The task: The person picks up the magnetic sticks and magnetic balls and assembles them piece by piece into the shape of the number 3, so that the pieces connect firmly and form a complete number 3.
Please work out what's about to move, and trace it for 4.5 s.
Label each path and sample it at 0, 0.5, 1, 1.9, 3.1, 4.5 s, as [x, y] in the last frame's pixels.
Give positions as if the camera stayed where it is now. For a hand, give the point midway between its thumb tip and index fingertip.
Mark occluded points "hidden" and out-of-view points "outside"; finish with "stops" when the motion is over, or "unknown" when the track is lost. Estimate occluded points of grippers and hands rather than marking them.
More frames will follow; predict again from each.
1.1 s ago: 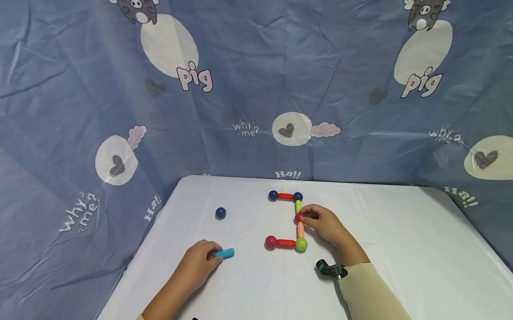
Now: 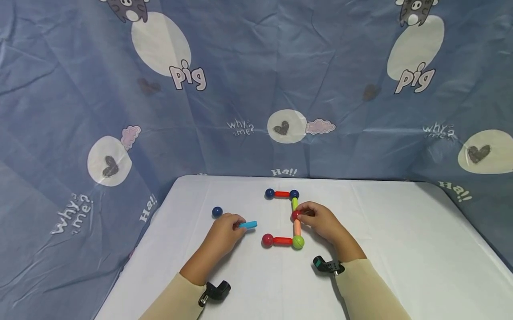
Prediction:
light blue magnetic stick: [248, 225] [260, 218] [270, 214] [283, 211] stops
left hand: [240, 227] [252, 220] [263, 216] [275, 212] [251, 206] [217, 211]

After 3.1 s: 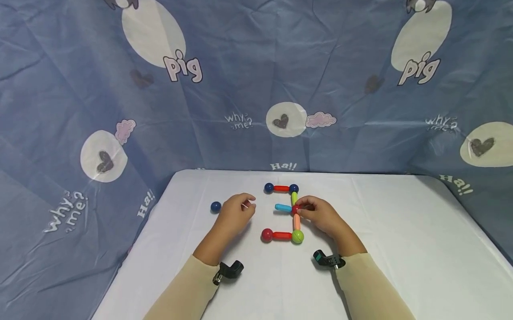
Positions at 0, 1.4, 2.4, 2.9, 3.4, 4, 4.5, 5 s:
dark blue magnetic ball: [216, 207] [217, 208] [229, 210] [252, 206] [268, 202] [270, 207] stops
left hand: [249, 202] [215, 207] [227, 208] [250, 206] [265, 200] [268, 205] stops

